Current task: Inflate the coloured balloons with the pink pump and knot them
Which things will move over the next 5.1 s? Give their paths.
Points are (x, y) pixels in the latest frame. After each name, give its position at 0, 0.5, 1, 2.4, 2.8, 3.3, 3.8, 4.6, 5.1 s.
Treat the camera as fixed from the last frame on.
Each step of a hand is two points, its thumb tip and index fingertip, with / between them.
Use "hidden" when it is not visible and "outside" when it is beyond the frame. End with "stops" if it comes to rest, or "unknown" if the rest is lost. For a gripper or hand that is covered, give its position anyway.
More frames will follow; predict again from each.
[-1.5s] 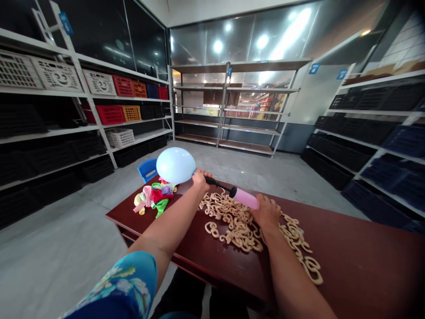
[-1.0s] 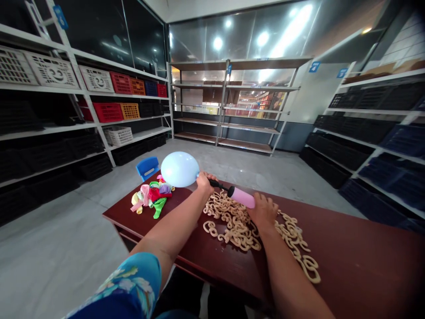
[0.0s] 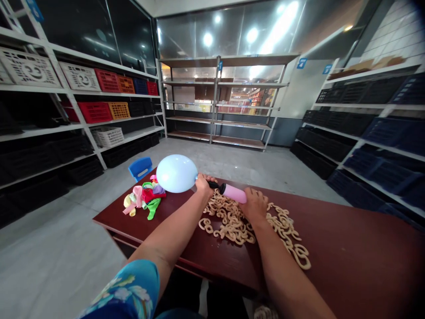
light blue balloon: (177, 174) (165, 163) (177, 169) (219, 159) (250, 176) (274, 173) (244, 168) (214, 165) (236, 168)
pink hand pump: (232, 192) (243, 189) (239, 190) (269, 218) stops
left hand: (204, 172)/(203, 179) (195, 163)/(193, 167) (205, 170)/(205, 178) (227, 188)/(225, 193) (239, 203)/(241, 202) (240, 197)/(239, 201) (222, 181)/(222, 184) (217, 178)/(218, 180) (231, 188)/(234, 190)
right hand: (244, 198)/(247, 194) (254, 197)/(255, 191) (247, 199)/(248, 194) (232, 197)/(232, 187) (234, 197)/(234, 185) (240, 192)/(239, 193) (235, 194)/(234, 190) (242, 189)/(241, 190) (242, 189)/(240, 189)

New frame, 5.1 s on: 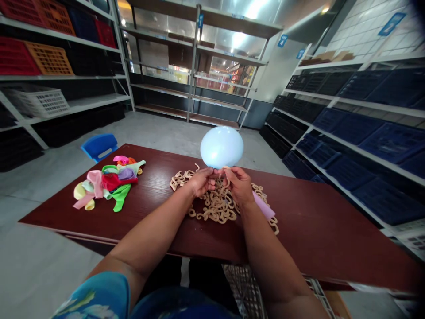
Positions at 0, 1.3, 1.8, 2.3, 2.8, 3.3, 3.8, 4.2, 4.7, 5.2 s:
light blue balloon: (222, 147) (227, 150) (234, 154) (228, 148) (219, 143) (244, 151) (219, 145) (214, 151) (215, 152) (214, 148)
left hand: (214, 169)/(218, 172) (220, 171)/(220, 176) (219, 174)/(221, 177) (211, 165)/(207, 171) (209, 165)/(204, 168) (212, 167)/(207, 170) (204, 166)/(205, 172) (208, 168)/(209, 176) (212, 173)/(210, 177) (215, 170)/(214, 177)
right hand: (228, 171)/(225, 170) (227, 174)/(224, 170) (227, 171)/(223, 168) (213, 152)/(203, 153) (215, 167)/(211, 169) unknown

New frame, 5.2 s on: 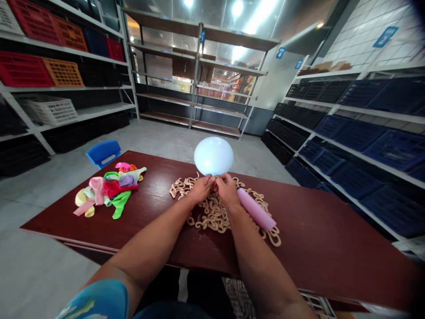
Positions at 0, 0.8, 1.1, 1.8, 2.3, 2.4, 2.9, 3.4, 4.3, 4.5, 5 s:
light blue balloon: (213, 156) (211, 156) (212, 155) (206, 162) (221, 146) (218, 147) (203, 157) hidden hidden hidden hidden
pale greenish-white balloon: (135, 173) (135, 173) (135, 173) (135, 173) (135, 173) (135, 173) (135, 173) (156, 178) (201, 188) (205, 186) (205, 181)
left hand: (214, 177)/(214, 184) (211, 176)/(209, 185) (215, 178)/(213, 187) (221, 187)/(217, 194) (220, 165)/(218, 171) (221, 165)/(218, 168) (171, 162)/(166, 160) (144, 174)/(143, 172) (209, 177)/(209, 176) (204, 170)/(205, 176) (195, 168)/(216, 183)
right hand: (216, 177)/(216, 179) (213, 178)/(214, 180) (220, 174)/(221, 176) (227, 174)/(226, 177) (225, 175)/(226, 170) (223, 176)/(225, 170) (218, 178)/(219, 171) (216, 179)/(216, 171) (211, 180)/(211, 173) (216, 177)/(216, 174) (210, 182)/(208, 181)

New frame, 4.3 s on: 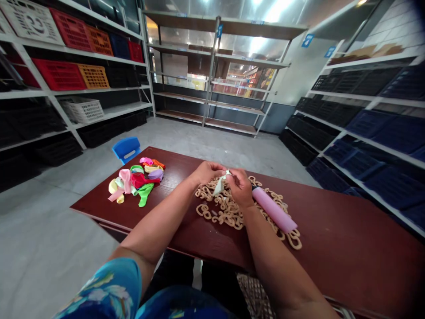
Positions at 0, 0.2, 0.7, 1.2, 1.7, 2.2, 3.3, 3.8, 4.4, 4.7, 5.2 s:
pink hand pump: (270, 207) (270, 207) (270, 207) (270, 203) (259, 196) (235, 199) (223, 182) (221, 183) (230, 178) (236, 181) (223, 180)
pale greenish-white balloon: (220, 184) (224, 182) (223, 178) (194, 167) (194, 169) (183, 174) (181, 167) (178, 168) (165, 167) (161, 157) (170, 156)
left hand: (227, 174)/(227, 173) (223, 167)/(223, 172) (213, 165)/(234, 181) (202, 161)/(202, 158) (197, 159)/(199, 156) (199, 161)/(200, 158) (195, 159)/(195, 155) (187, 154)/(190, 167) (174, 151)/(178, 161) (173, 151)/(176, 161) (185, 152)/(187, 164)
right hand: (229, 177)/(229, 170) (234, 174)/(234, 171) (228, 179)/(226, 178) (243, 176)/(244, 172) (256, 205)/(259, 192) (238, 209)/(238, 192) (224, 190)/(225, 174) (222, 191)/(228, 181) (241, 187)/(243, 181) (246, 188)/(249, 182) (232, 188)/(234, 182)

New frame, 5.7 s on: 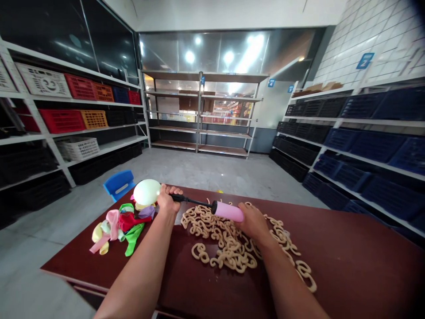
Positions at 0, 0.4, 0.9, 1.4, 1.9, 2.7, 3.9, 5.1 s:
pink hand pump: (227, 211) (216, 210) (228, 209) (219, 210) (227, 209) (230, 210) (222, 209) (223, 208)
pale greenish-white balloon: (147, 192) (159, 188) (145, 191) (156, 185) (146, 188) (140, 189) (157, 187) (150, 186)
left hand: (167, 183)/(167, 194) (177, 182)/(179, 196) (167, 182)/(166, 193) (178, 183)/(178, 196) (171, 182)/(170, 194) (167, 182)/(166, 193) (185, 183)/(185, 195) (180, 182)/(180, 193)
right hand: (239, 220)/(239, 211) (226, 219)/(228, 212) (239, 218)/(240, 209) (230, 218)/(231, 210) (238, 218)/(239, 209) (242, 217)/(242, 209) (235, 216)/(233, 208) (236, 216)/(233, 206)

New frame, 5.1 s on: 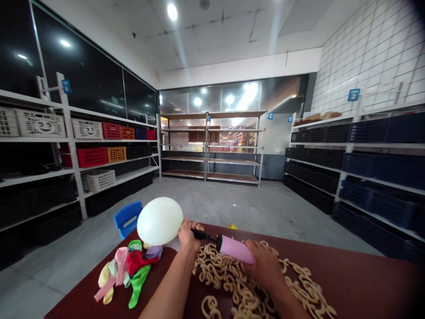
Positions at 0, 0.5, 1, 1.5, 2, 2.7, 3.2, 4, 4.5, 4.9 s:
pink hand pump: (234, 249) (234, 250) (236, 249) (228, 251) (239, 248) (234, 250) (238, 250) (291, 287) (289, 297) (289, 297)
pale greenish-white balloon: (160, 222) (161, 222) (154, 219) (164, 223) (150, 220) (156, 221) (163, 222) (164, 221) (221, 208) (272, 231)
left hand: (189, 217)/(188, 229) (188, 218)/(188, 230) (183, 216)/(183, 226) (191, 220)/(191, 231) (179, 217)/(179, 225) (188, 217)/(187, 229) (194, 219)/(193, 231) (195, 222)/(198, 233) (237, 249)/(229, 254) (250, 272)/(246, 281)
right hand: (250, 261)/(245, 247) (252, 260)/(249, 248) (256, 259)/(253, 246) (247, 260)/(244, 245) (259, 257)/(253, 242) (251, 260)/(243, 243) (254, 262)/(245, 245) (255, 258)/(257, 251) (238, 257)/(235, 247) (242, 259)/(237, 253)

